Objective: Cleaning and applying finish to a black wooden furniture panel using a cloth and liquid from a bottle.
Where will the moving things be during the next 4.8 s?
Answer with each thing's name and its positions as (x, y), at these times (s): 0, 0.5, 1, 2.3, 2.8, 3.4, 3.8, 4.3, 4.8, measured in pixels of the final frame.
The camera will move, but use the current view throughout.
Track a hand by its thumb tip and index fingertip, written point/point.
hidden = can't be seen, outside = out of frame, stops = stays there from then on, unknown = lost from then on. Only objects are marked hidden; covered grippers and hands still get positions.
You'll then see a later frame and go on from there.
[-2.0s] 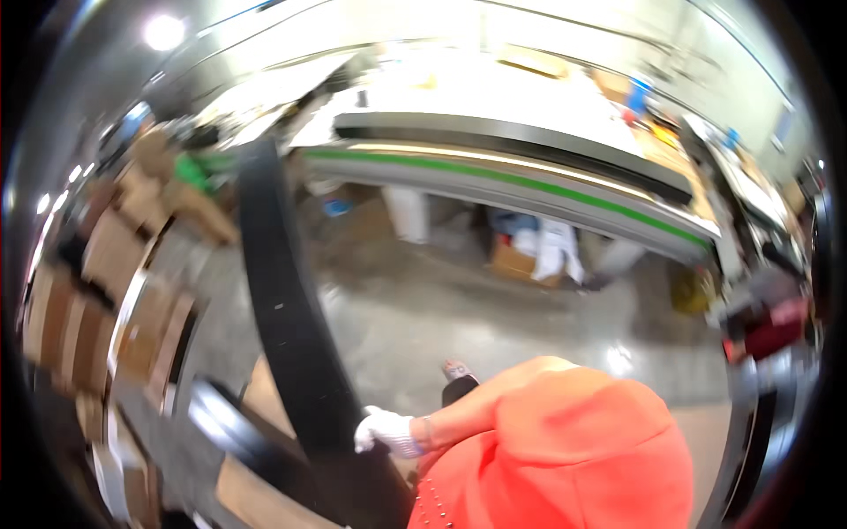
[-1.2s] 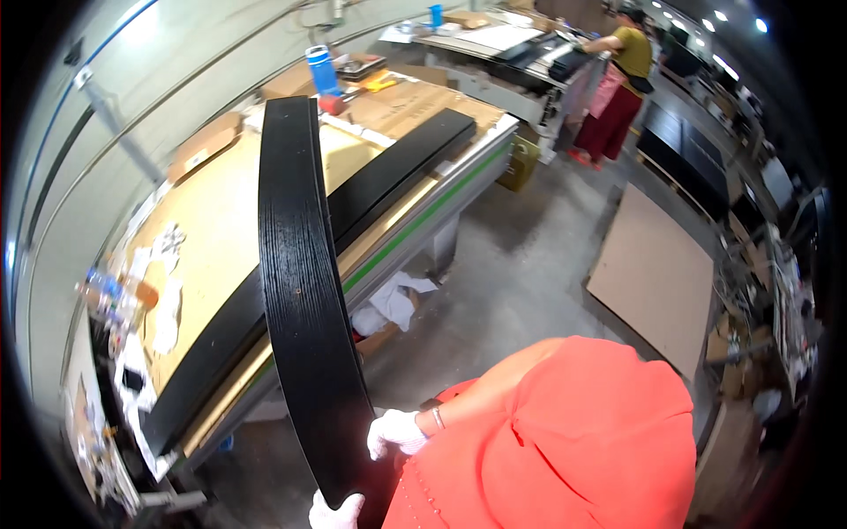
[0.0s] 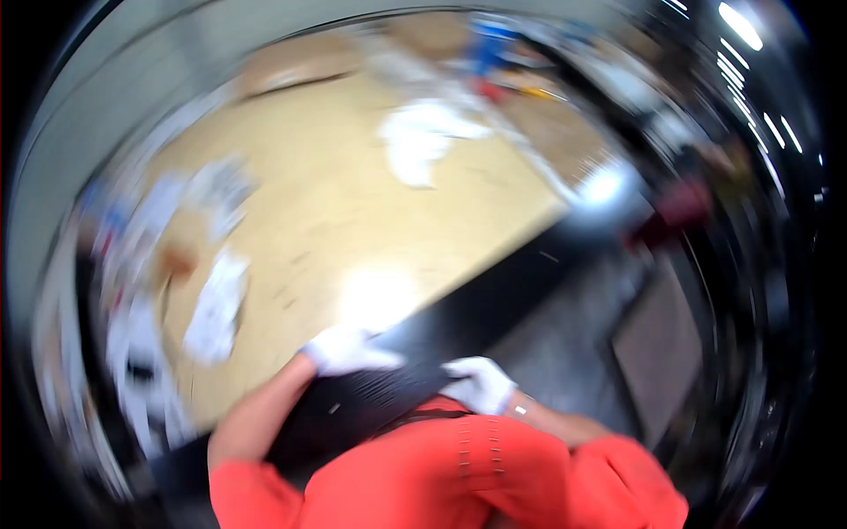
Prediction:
long black wooden panel: (410, 364) (352, 403) (322, 418) (220, 495) (213, 483) (242, 476) (305, 415) (378, 338) (501, 285)
left hand: (397, 367)/(375, 341) (417, 362)/(385, 352) (304, 400)/(294, 396) (233, 479)/(261, 481) (223, 513)/(223, 508) (204, 475)/(177, 460) (195, 476)/(193, 466) (178, 464)/(160, 451) (450, 294)/(426, 280)
right hand: (447, 366)/(420, 372) (481, 358)/(466, 367) (397, 335)/(377, 295) (222, 443)/(226, 414) (220, 446)/(224, 426) (212, 430)/(229, 426) (210, 428)/(229, 424) (470, 257)/(473, 254) (619, 187)/(626, 192)

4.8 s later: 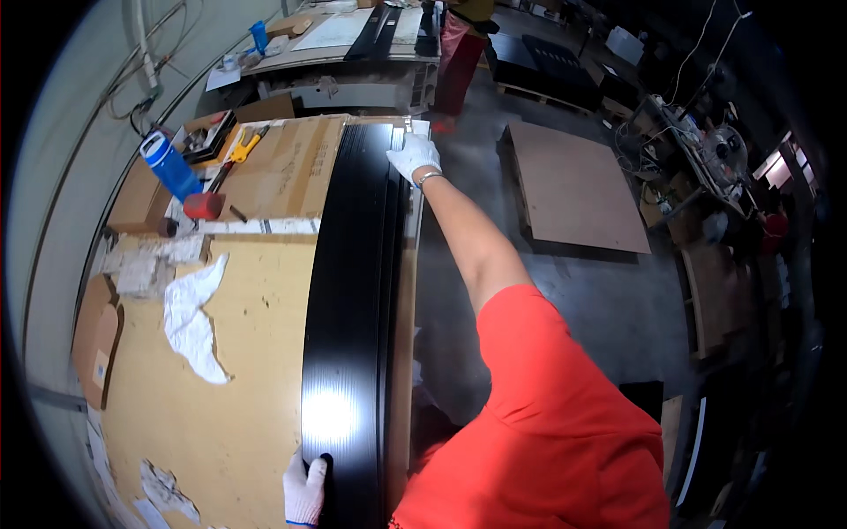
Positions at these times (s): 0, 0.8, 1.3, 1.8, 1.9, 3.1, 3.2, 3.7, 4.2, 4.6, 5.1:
long black wooden panel: (344, 423) (350, 362) (351, 351) (354, 360) (353, 395) (358, 508) (358, 508) (358, 508) outside outside outside
left hand: (321, 460)/(303, 448) (330, 429)/(317, 417) (329, 420)/(312, 407) (326, 416)/(304, 404) (330, 421)/(305, 404) outside (378, 517)/(343, 524) outside outside unknown
right hand: (387, 151)/(403, 144) (382, 133)/(383, 132) (382, 135)/(383, 133) (356, 406)/(306, 376) (348, 356)/(305, 315) (346, 314)/(328, 300) (342, 306)/(331, 295) (304, 430)/(287, 417) outside outside outside

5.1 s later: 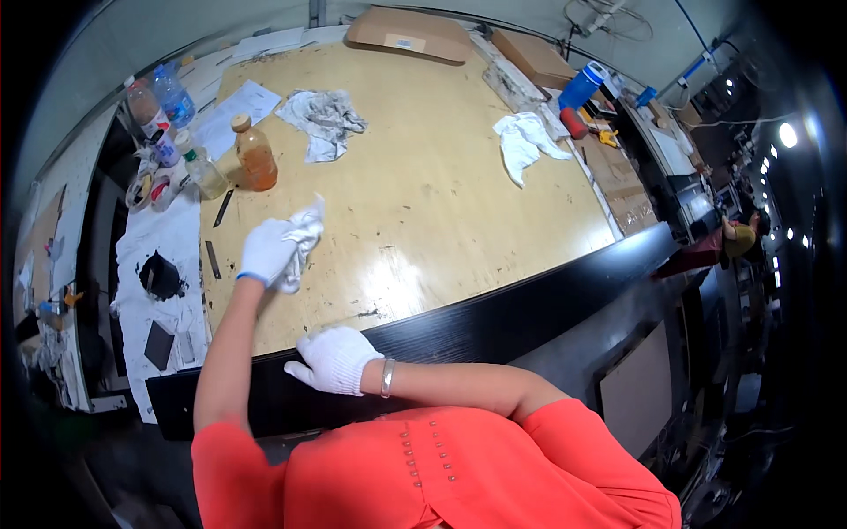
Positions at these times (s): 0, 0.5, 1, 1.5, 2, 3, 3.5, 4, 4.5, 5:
long black wooden panel: (443, 344) (432, 331) (441, 323) (405, 319) stops
white wiping cloth: (299, 241) (168, 386) (147, 402) (177, 361) (437, 342) (430, 351) (420, 345) (427, 339) (402, 343) (533, 375)
flat gray metal scraper blade: (213, 259) (213, 259) (213, 259) (213, 259) (218, 250) (245, 382) (223, 381) (204, 380) (316, 353) (458, 306)
left hand: (285, 244)/(287, 239) (180, 403)/(181, 390) (174, 402)/(162, 389) (206, 374)/(198, 361) (223, 261)/(206, 259) (231, 397)/(229, 389) (164, 377)/(172, 385) (173, 393)/(172, 393) (290, 358)/(289, 361) (452, 324)/(451, 319)
right hand: (290, 369)/(319, 360) (305, 353)/(329, 346) (304, 349)/(326, 346) (296, 373)/(283, 319) (445, 355)/(445, 336) (449, 364)/(438, 349) (440, 360)/(437, 343) (430, 361)/(436, 343) (425, 363)/(423, 348) (552, 378)/(548, 372)

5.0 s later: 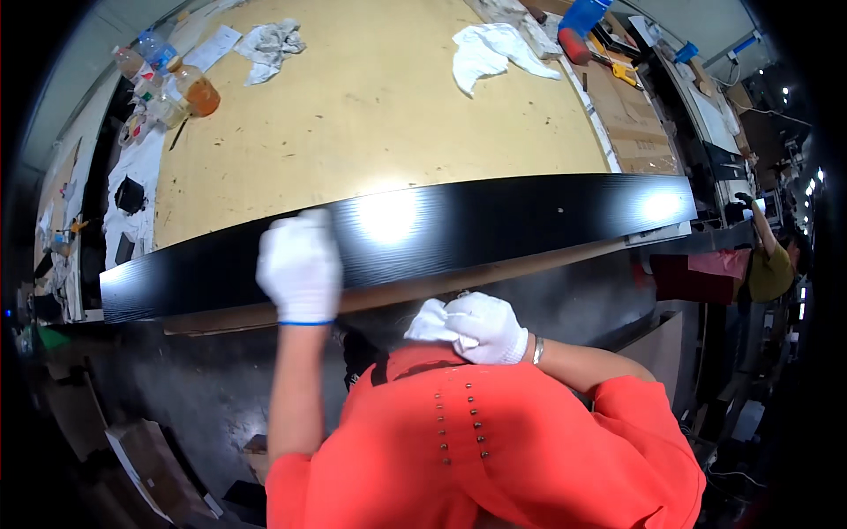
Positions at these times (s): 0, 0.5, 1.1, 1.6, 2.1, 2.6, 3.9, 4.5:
white wiping cloth: (434, 323) (551, 328) (553, 364) (629, 308) (612, 314) (623, 310) (667, 189) (628, 189)
flat gray metal scraper blade: (323, 213) (489, 222) (549, 195) (616, 179) (644, 193) (670, 201) (589, 181) (523, 212)
left hand: (305, 230)/(309, 226) (477, 217)/(477, 217) (551, 195)/(550, 193) (626, 189)/(626, 184) (648, 187)/(652, 183) (673, 196)/(676, 195) (601, 188)/(602, 182) (526, 218)/(526, 229)
right hand: (458, 333)/(449, 323) (558, 337)/(556, 332) (559, 368)/(556, 368) (629, 315)/(630, 315) (617, 320)/(616, 321) (625, 317)/(624, 320) (667, 197)/(669, 187) (634, 204)/(637, 188)

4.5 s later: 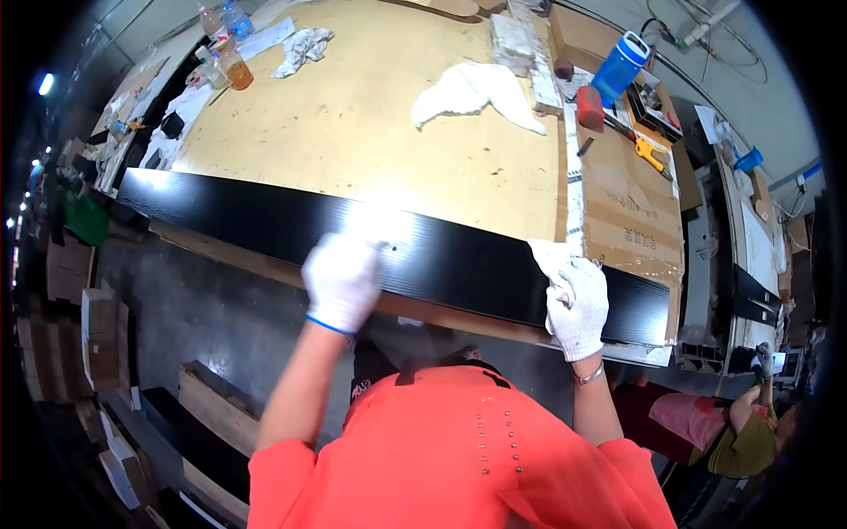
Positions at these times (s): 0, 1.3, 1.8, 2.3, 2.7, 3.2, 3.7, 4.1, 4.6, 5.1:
white wiping cloth: (553, 267) (430, 232) (293, 147) (179, 185) (155, 196) (145, 191) (146, 189) (151, 190) (150, 190) (122, 191)
flat gray metal scraper blade: (384, 245) (170, 169) (197, 153) stops
plastic bottle of amber liquid: (234, 66) (234, 66) (234, 66) (234, 66) (234, 66) (228, 72) (143, 156) (147, 149) (150, 146) (219, 95)
left hand: (373, 248)/(368, 259) (165, 172)/(165, 171) (224, 162)/(224, 155) (151, 187)/(157, 181) (126, 214)/(134, 209) (132, 204)/(138, 192) (136, 192)/(142, 180) (136, 188)/(144, 177) (133, 196)/(140, 188) (134, 191)/(135, 187)
right hand: (557, 289)/(565, 269) (436, 259)/(431, 234) (302, 121)/(305, 142) (206, 137)/(212, 160) (242, 80)/(271, 53) (225, 77)/(240, 60) (158, 167)/(155, 144) (167, 149)/(162, 137) (169, 153)/(168, 134) (229, 108)/(247, 80)

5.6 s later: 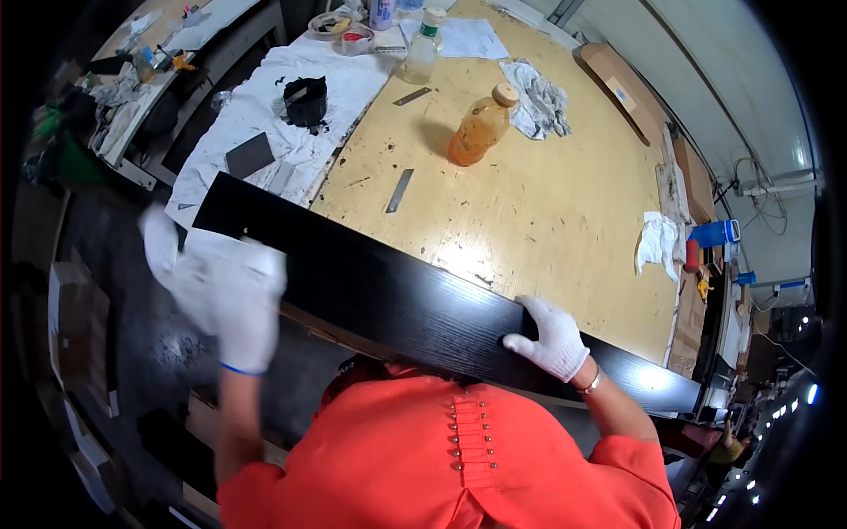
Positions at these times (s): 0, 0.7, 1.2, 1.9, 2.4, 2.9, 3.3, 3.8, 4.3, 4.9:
long black wooden panel: (453, 324) (460, 303) (458, 304) (459, 315) (474, 302) stops
white wiping cloth: (205, 264) (207, 281) (183, 275) (429, 303) (463, 264) (644, 348) (674, 369) (692, 403) (694, 387) (631, 380)
left hand: (319, 283)/(306, 251) (205, 261)/(209, 259) (157, 213)/(156, 198) (417, 298)/(417, 282) (466, 304)/(475, 277) (511, 315)/(522, 282) (496, 297)/(496, 273) (480, 278)/(474, 256) (507, 297)/(492, 274) (474, 268)/(467, 246)
right hand: (508, 338)/(522, 299) (509, 309)/(520, 299) (510, 305)/(519, 308) (515, 300)/(523, 314) (528, 296)/(531, 289) (628, 364)/(630, 359) (655, 379)/(654, 380) (681, 392)/(681, 391) (686, 389)/(688, 387) (624, 393)/(631, 389)

